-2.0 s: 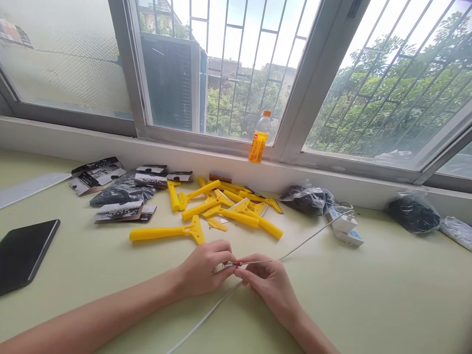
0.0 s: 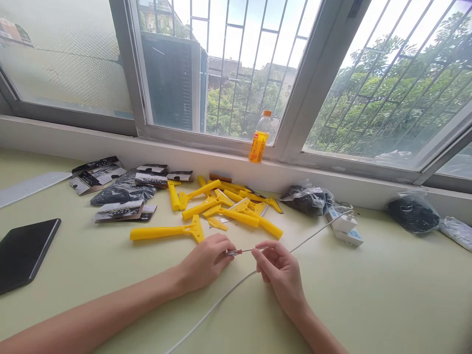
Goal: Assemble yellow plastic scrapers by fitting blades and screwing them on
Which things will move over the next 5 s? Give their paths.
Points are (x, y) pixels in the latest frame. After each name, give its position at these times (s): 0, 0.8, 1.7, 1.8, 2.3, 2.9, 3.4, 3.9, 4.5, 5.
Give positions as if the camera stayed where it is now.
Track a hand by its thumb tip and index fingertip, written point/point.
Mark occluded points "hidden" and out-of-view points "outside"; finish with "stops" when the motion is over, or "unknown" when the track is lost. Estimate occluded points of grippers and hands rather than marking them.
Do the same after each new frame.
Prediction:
left hand: (232, 256)/(236, 257) (237, 265)/(236, 265) stops
right hand: (255, 251)/(257, 250) (245, 259)/(245, 265) (248, 257)/(247, 249) (244, 261)/(243, 258) (248, 258)/(247, 260) (246, 259)/(246, 264) (254, 255)/(254, 248) (245, 260)/(245, 259) (246, 258)/(245, 251) (249, 258)/(248, 261)

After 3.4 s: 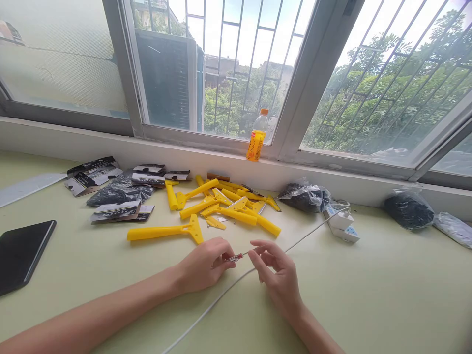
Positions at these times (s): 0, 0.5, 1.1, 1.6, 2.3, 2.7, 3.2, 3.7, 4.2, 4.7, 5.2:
right hand: (252, 254)/(251, 246) (243, 258)/(242, 257) (244, 257)/(243, 250) (247, 256)/(246, 260) (244, 258)/(241, 261) (249, 255)/(247, 249) (244, 259)/(240, 260) (248, 254)/(247, 250) (244, 257)/(241, 259) (243, 261)/(241, 248) (249, 256)/(247, 261)

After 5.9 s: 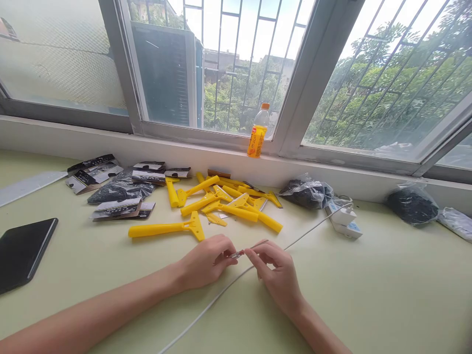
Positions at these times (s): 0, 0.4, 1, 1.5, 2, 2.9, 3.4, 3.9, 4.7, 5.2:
right hand: (249, 252)/(248, 260) (245, 256)/(244, 258) (243, 256)/(246, 257) (243, 259)/(240, 261) (243, 257)/(243, 242) (240, 259)/(242, 260) (240, 260)/(241, 248) (239, 259)/(246, 266) (240, 258)/(246, 257) (240, 257)/(240, 251)

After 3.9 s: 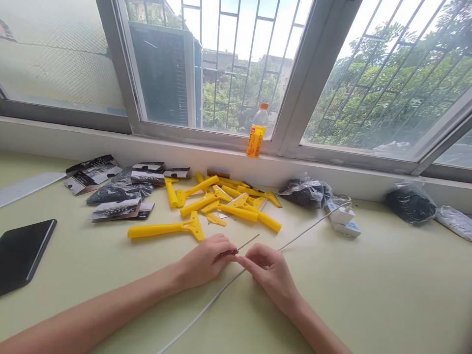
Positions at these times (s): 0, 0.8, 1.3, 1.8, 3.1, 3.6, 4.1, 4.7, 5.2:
right hand: (239, 259)/(246, 266) (240, 257)/(246, 256) (239, 257)/(239, 251) (240, 256)/(250, 264) (244, 253)/(245, 259) (249, 251)/(249, 256) (251, 250)/(251, 250) (255, 246)/(254, 249) (259, 245)/(256, 244)

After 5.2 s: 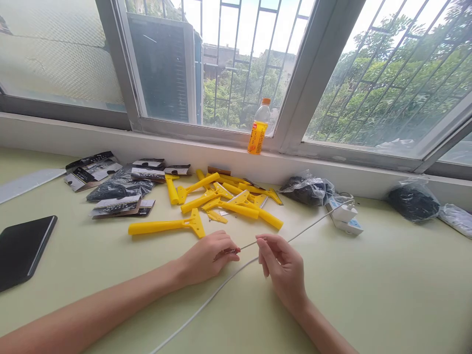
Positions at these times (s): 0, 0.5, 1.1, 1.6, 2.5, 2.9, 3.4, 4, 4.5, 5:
right hand: (260, 242)/(257, 241) (264, 242)/(261, 239) (266, 241)/(263, 239) (265, 236)/(263, 241) (266, 234)/(260, 234) stops

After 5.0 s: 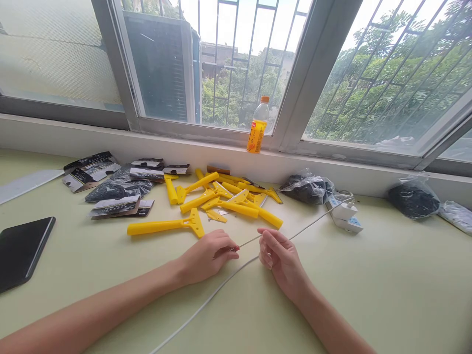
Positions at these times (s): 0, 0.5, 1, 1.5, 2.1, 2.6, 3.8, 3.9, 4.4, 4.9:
small metal screwdriver with red collar: (240, 247) (239, 246) (239, 246) (238, 245) (234, 235) (235, 238) (231, 244) (233, 246) (239, 244) (242, 241)
left hand: (237, 255)/(237, 255) (237, 255)/(237, 255) (237, 255)/(237, 255) (237, 253)/(237, 254) (236, 242)/(233, 245) (238, 246)/(234, 247) (244, 253)/(240, 255) (242, 252)/(240, 255) (238, 239)/(236, 255) (238, 240)/(236, 255)
right hand: (265, 233)/(258, 231) (264, 234)/(258, 230) (262, 234)/(257, 230) (257, 239)/(253, 233) (246, 250)/(242, 248) (240, 256)/(236, 249) (235, 263)/(233, 265) (236, 261)/(234, 266) (242, 256)/(255, 271) (247, 251)/(255, 270)

